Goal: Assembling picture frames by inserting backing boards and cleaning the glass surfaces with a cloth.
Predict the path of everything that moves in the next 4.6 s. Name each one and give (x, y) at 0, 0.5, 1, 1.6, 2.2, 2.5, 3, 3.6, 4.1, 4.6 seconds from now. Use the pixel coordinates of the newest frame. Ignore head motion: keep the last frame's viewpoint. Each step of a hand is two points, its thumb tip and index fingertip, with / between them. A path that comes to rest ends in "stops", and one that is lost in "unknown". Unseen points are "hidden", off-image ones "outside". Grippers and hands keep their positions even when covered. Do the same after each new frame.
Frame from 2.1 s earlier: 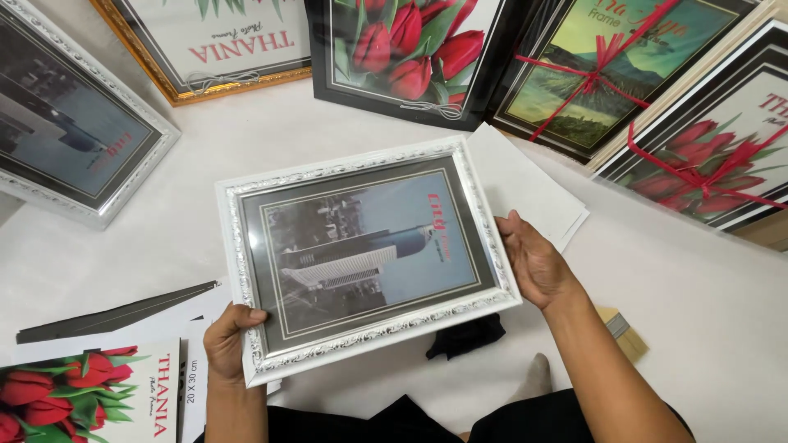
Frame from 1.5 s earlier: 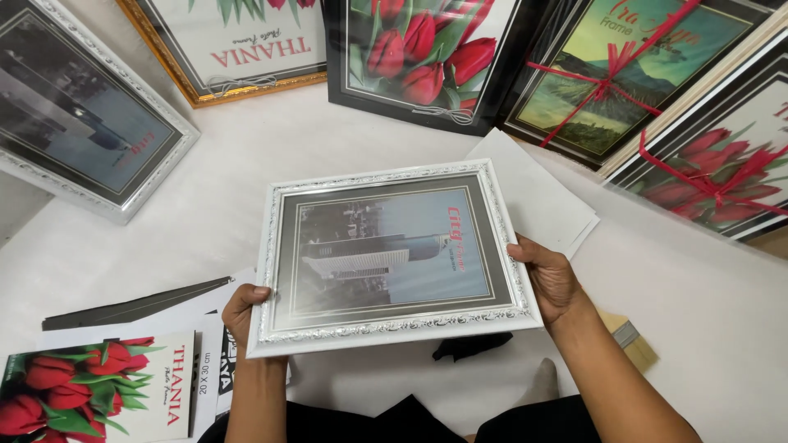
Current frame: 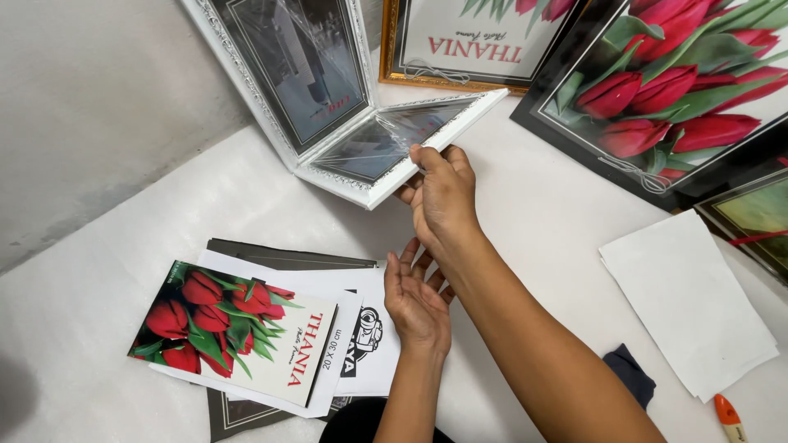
white picture frame with city print: (392, 144) (395, 83) (334, 79) (314, 57) (281, 74) stops
dark navy cloth: (629, 374) (629, 374) (629, 374) (629, 374) (629, 374) (629, 374) (649, 440) (635, 441) (624, 432) (618, 430)
left hand: (387, 251)/(417, 237) (399, 239)/(387, 194) (351, 225)/(322, 185) (361, 214)/(349, 178) (440, 230)/(427, 197) (491, 279)/(463, 254) (507, 326)/(477, 276) (531, 404)/(494, 305) (570, 414)/(515, 312) (572, 416)/(521, 307)
right hand: (414, 147)/(429, 143) (368, 59)/(365, 70) outside/(284, 15) outside (567, 337)/(568, 334) (653, 379)/(660, 371) (637, 381)/(639, 360) (621, 413)/(631, 359) (621, 414)/(633, 358) (627, 415)/(639, 358)

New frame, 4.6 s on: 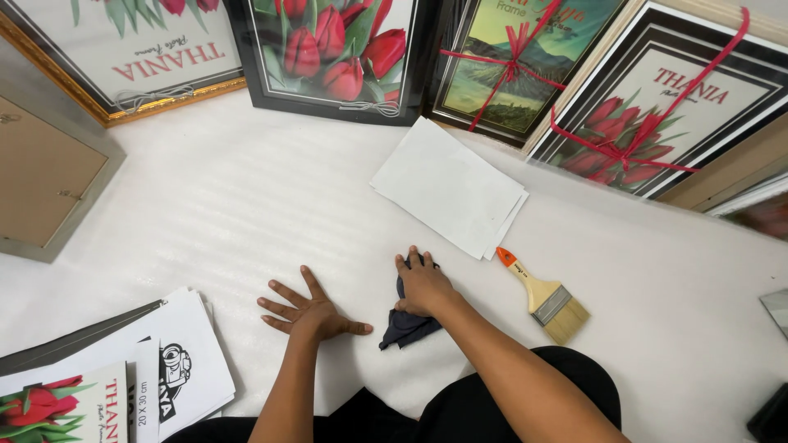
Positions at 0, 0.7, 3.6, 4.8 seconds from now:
white picture frame with tulip print: hidden outside (403, 139) (518, 221)
dark navy cloth: (410, 320) (418, 294) stops
left hand: (370, 330)/(302, 268) (383, 303)/(327, 264) (224, 249)/(224, 252) (281, 244)/(300, 235)
right hand: (398, 306)/(400, 258) (493, 250)/(497, 215) (484, 90)/(493, 65) (612, 230)/(602, 222)

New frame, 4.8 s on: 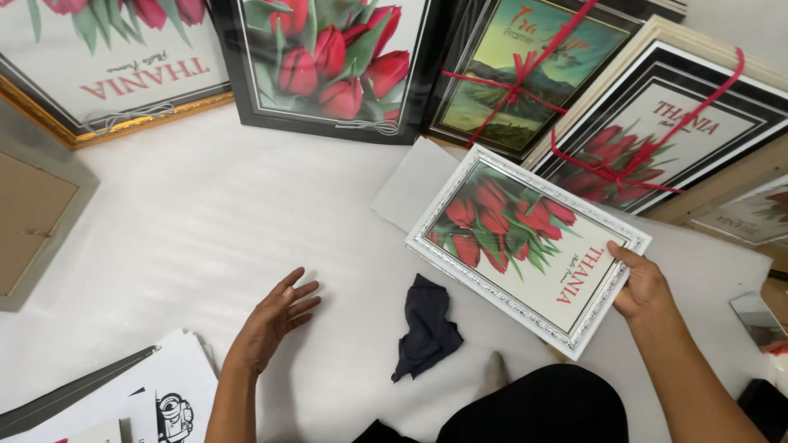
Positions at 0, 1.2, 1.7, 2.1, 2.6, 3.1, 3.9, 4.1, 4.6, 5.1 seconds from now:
white picture frame with tulip print: (527, 246) (495, 256) (497, 255) (500, 250) (461, 199) (328, 271) (329, 299) stops
white picture frame with brown backing: hidden hidden hidden hidden (499, 257) (499, 257) (499, 257) (496, 252) (503, 260) (560, 279)
left hand: (292, 290)/(305, 271) (291, 293)/(300, 276) (290, 292)/(298, 274) (288, 292)/(299, 273) (264, 284)/(290, 263) (174, 282)/(268, 277) (286, 305)/(285, 328) (284, 308)/(284, 330) (283, 308)/(281, 333) (281, 308)/(280, 336)
right hand: (613, 250)/(602, 241) (569, 266)/(567, 273) (580, 266)/(581, 270) (590, 252)/(580, 249) (536, 180)/(552, 164) (334, 335)/(320, 328) (541, 286)/(541, 282) (565, 283)/(571, 295) (581, 273)/(569, 280) (644, 306)/(632, 304)

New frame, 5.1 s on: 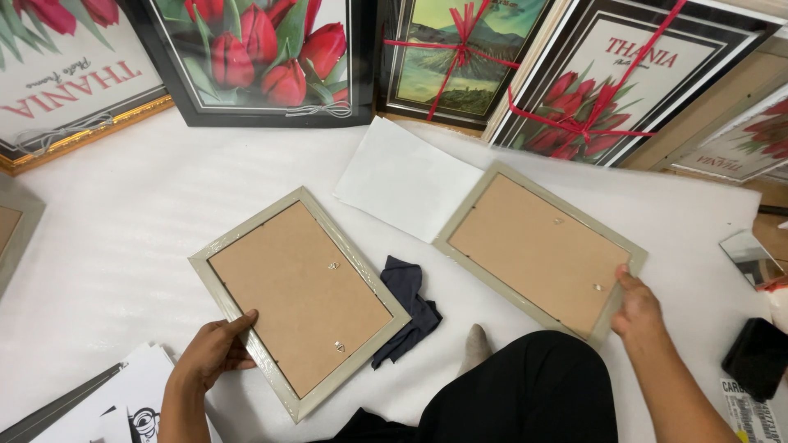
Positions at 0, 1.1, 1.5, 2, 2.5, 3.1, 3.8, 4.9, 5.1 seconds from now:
white picture frame with brown backing: (539, 252) (595, 285) (589, 282) stops
dark navy cloth: (411, 309) (411, 309) (411, 309) (411, 309) (410, 319) (463, 304) (477, 266) stops
paintbrush with orange-tipped handle: (539, 307) (539, 307) (520, 286) (507, 283) (437, 314) (482, 278) (399, 321) (405, 323) (407, 321)
left hand: (253, 312)/(257, 340) (258, 309)/(256, 340) (248, 304)/(249, 326) (252, 300)/(251, 319) (253, 306)/(249, 329) (257, 310)/(255, 335) (254, 323)/(244, 355) (237, 256)/(213, 238) (248, 244)/(220, 234)
right hand: (626, 269)/(615, 269) (622, 292)/(647, 294) (511, 276)/(515, 262) (504, 265)/(507, 262) (415, 306)/(420, 279) (482, 254)/(486, 237) (389, 310)/(395, 301) (398, 315)/(401, 311) (399, 317)/(400, 315)

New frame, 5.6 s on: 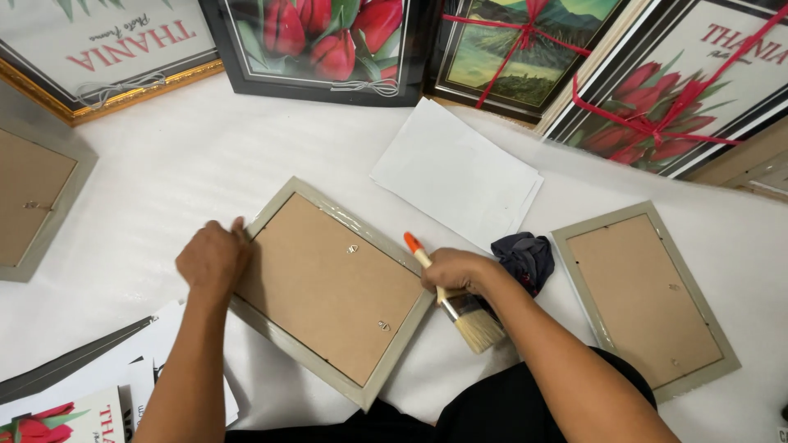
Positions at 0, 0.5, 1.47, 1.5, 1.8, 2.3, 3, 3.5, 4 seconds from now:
white picture frame with tulip print: (330, 289) (333, 283) (361, 309) (362, 309) (369, 302) (366, 295) (368, 294) stops
paintbrush with orange-tipped handle: (453, 295) (444, 274) (474, 266) (473, 265) (485, 253) stops
left hand: (244, 225)/(219, 239) (255, 269)/(222, 272) (291, 299)/(260, 292) (290, 299)/(259, 291) (288, 295)/(252, 302) (290, 300)/(270, 313) (287, 307)/(268, 312) (290, 307)/(270, 313) (298, 313)/(276, 320)
right hand: (435, 291)/(433, 287) (431, 261)/(421, 250) (469, 241)/(478, 219) (470, 240)/(478, 217) (449, 263)/(462, 267) (446, 255)/(448, 254) (446, 270)/(453, 268) stops

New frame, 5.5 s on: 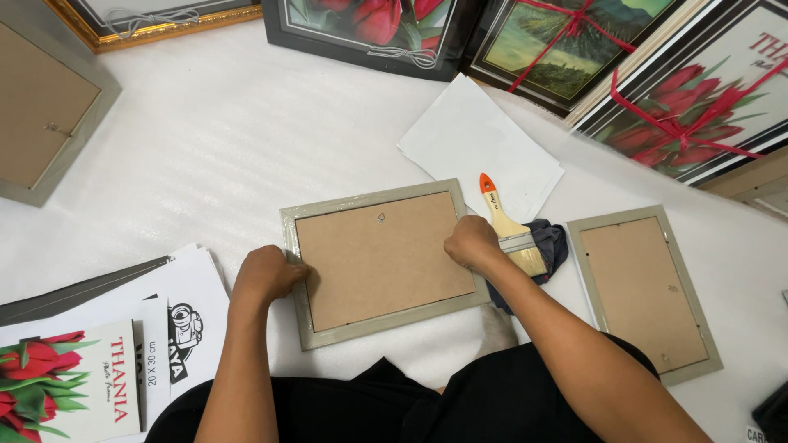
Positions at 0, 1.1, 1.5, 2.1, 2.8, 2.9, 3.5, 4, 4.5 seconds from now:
right hand: (459, 245)/(464, 242) (457, 243)/(463, 245) (458, 242)/(462, 244) (452, 239)/(458, 233) stops

